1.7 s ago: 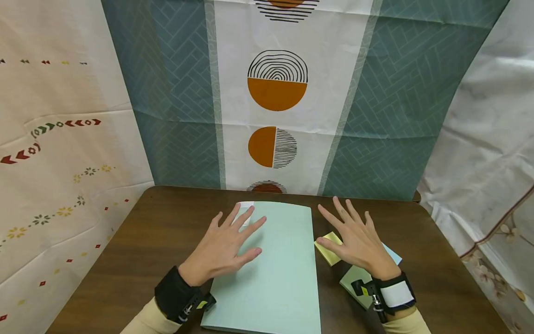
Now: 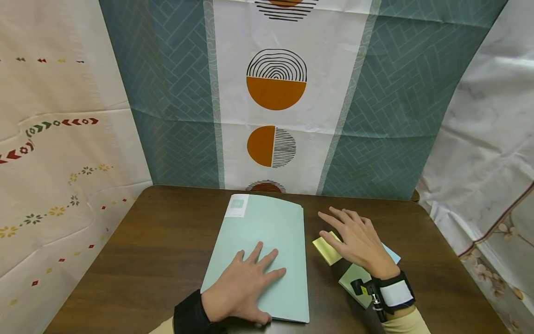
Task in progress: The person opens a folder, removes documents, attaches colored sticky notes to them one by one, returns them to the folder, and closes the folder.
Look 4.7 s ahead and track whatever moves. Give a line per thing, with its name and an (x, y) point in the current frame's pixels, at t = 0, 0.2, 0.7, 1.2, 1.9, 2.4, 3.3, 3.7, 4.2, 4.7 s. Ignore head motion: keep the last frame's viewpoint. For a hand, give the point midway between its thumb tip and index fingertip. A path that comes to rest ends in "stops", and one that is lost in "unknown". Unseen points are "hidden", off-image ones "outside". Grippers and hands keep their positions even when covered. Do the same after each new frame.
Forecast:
mint green folder: (259, 255) (259, 253) (260, 248) (262, 243) (261, 241) (257, 239) (250, 239) (244, 239) (241, 238) (240, 238)
left hand: (277, 297) (276, 292) (277, 280) (279, 264) (271, 250) (263, 246) (251, 248) (240, 245) stops
right hand: (319, 224) (319, 224) (326, 223) (327, 223) (322, 227) (320, 228) (313, 234) (311, 235) (296, 248) (278, 265)

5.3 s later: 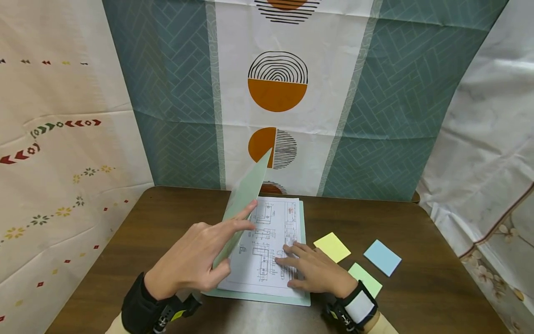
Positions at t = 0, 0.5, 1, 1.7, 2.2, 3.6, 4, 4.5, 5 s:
mint green folder: (239, 238) (236, 239) (232, 240) (230, 239) (228, 239) (219, 238) stops
left hand: (238, 243) (235, 241) (239, 238) (226, 230) (210, 222) (165, 212) (159, 211) (156, 213) (152, 219)

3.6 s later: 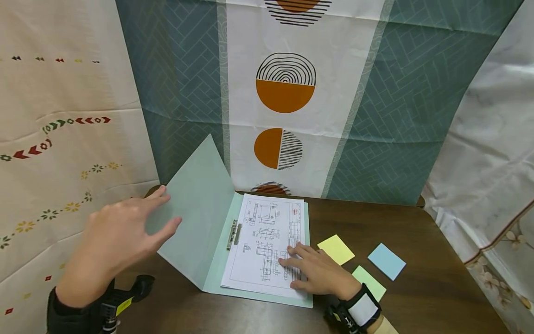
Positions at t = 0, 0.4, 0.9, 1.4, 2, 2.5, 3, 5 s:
left hand: (173, 210) (166, 208) (164, 210) (160, 216) (153, 216) (150, 218) (149, 219) (151, 228)

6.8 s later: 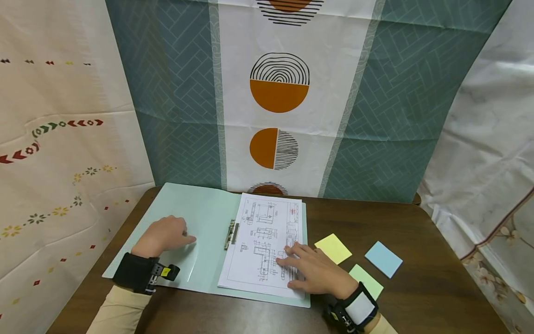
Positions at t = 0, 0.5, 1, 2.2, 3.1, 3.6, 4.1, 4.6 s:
mint green folder: (216, 240) (216, 240) (216, 241) (246, 243) stops
stack of printed technical drawings: (264, 244) (264, 244) (265, 245) (294, 244) (297, 239) stops
left hand: (186, 242) (201, 244) (202, 245) (229, 251) stops
right hand: (281, 274) (281, 275) (281, 274) (314, 272) (296, 253) (270, 247) (257, 247) (255, 251)

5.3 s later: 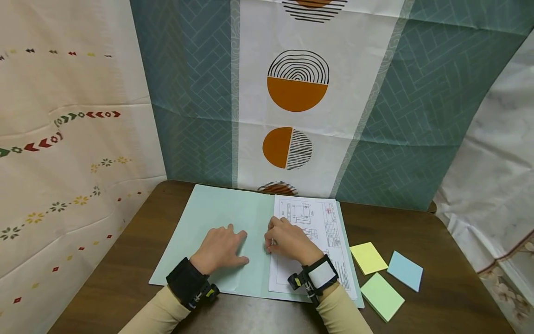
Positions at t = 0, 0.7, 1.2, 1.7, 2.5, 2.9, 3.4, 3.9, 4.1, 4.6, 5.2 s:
right hand: (265, 253) (264, 252) (266, 252) (266, 252) (268, 251) (267, 251) (267, 251) (267, 247) (266, 243) (265, 226) (267, 220)

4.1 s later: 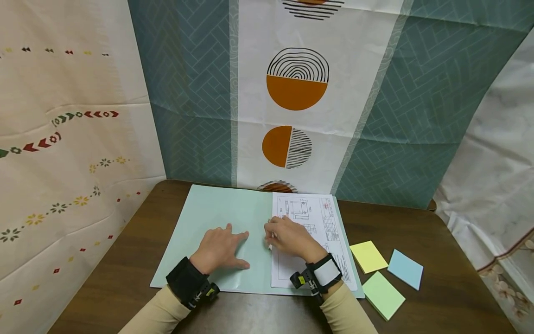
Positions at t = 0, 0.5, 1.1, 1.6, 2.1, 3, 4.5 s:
right hand: (266, 243) (265, 226) (267, 219) (266, 239) (261, 245) (262, 234) (260, 227)

